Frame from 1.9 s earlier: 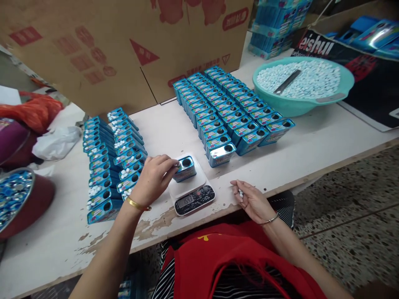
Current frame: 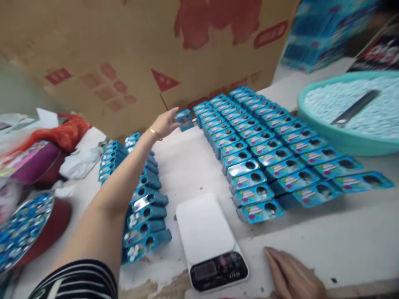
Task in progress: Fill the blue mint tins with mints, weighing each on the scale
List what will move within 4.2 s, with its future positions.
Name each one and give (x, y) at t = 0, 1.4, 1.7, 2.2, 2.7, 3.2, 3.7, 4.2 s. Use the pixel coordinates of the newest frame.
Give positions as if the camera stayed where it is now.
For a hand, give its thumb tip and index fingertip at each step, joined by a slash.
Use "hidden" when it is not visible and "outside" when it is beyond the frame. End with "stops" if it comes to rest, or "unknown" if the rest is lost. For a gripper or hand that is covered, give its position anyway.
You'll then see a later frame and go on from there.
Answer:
few white mints: hidden hidden outside hidden hidden hidden (278, 287) (285, 291)
left hand: (179, 128)/(178, 115) (182, 265)/(178, 245) (174, 280)/(172, 266) (181, 273)/(181, 257) (190, 254)/(192, 247) (192, 261)/(191, 260) (162, 255)/(163, 244) (184, 264)/(187, 248)
right hand: (273, 268)/(259, 257) outside/(280, 294) outside/(261, 291) (224, 265)/(222, 253) (220, 277)/(220, 264) (214, 271)/(211, 267) (274, 273)/(265, 265) (278, 274)/(272, 267)

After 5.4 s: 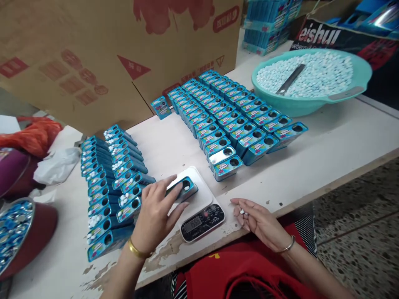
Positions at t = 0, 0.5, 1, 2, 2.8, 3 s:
blue mint tin: (183, 189) (164, 119) (162, 109) stops
blue mint tin: (130, 209) (130, 209) (130, 209) (187, 187) (183, 189) (183, 189)
left hand: (185, 205)/(183, 186) (162, 121)/(160, 114) (156, 129)/(156, 123) (193, 192)/(189, 188) (160, 221)/(158, 213) (162, 216)/(161, 207)

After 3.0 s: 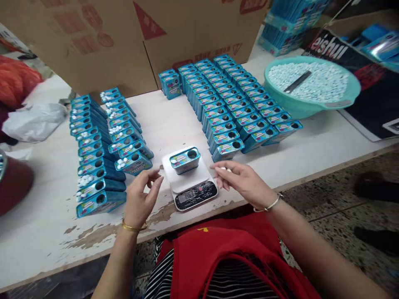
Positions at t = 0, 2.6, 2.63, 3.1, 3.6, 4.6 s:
right hand: (215, 168)/(209, 169) (294, 73)/(295, 75) (294, 73)/(294, 75) (310, 56)/(305, 62) (238, 86)/(237, 88) (187, 144)/(191, 147)

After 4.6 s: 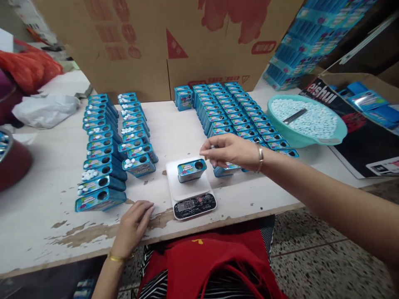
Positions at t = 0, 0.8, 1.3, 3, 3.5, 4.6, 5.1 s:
blue mint tin: (191, 170) (191, 170) (191, 170) (187, 99) (190, 104) stops
blue mint tin: (139, 164) (139, 164) (139, 164) (139, 164) (139, 165) (190, 168) (190, 168)
handful of white mints: hidden hidden hidden hidden (241, 206) (232, 222) (233, 196)
left hand: (152, 210)/(155, 206) (155, 209)/(157, 207) (156, 208)/(156, 207) (183, 102)/(184, 95) (145, 164)/(141, 157) (166, 179)/(163, 178) (159, 198)/(159, 194)
right hand: (200, 154)/(203, 157) (197, 156)/(196, 157) (205, 152)/(208, 155) (231, 192)/(228, 200) (237, 195)/(234, 201) (229, 214)/(227, 213) (231, 187)/(227, 188)

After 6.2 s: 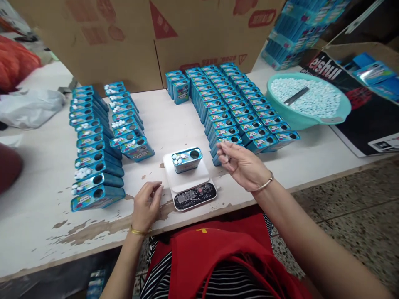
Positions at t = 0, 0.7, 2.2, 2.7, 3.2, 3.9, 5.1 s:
handful of white mints: hidden hidden (257, 224) (244, 220) (189, 186) (214, 192) hidden
left hand: (161, 189)/(163, 186) (168, 193)/(167, 190) (176, 174)/(179, 159) (180, 166)/(184, 155) (181, 163)/(179, 162) (160, 167)/(162, 162) (172, 166)/(174, 156)
right hand: (220, 147)/(220, 146) (236, 184)/(231, 180) (254, 214)/(252, 215) (242, 207)/(234, 216) (187, 166)/(181, 177) (213, 177)/(207, 181) (192, 142)/(187, 145)

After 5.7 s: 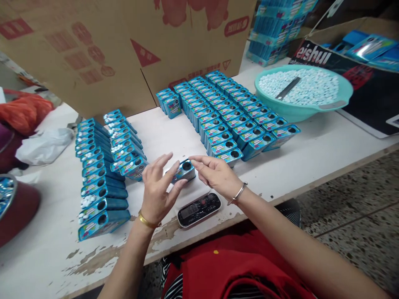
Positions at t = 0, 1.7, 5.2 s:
blue mint tin: (183, 171) (181, 170) (197, 111)
handful of white mints: hidden (244, 204) (285, 251)
left hand: (183, 180)/(183, 164) (180, 170)/(176, 159) (168, 188)/(165, 176)
right hand: (191, 161)/(185, 161) (239, 189)/(233, 191) (284, 244)/(283, 241)

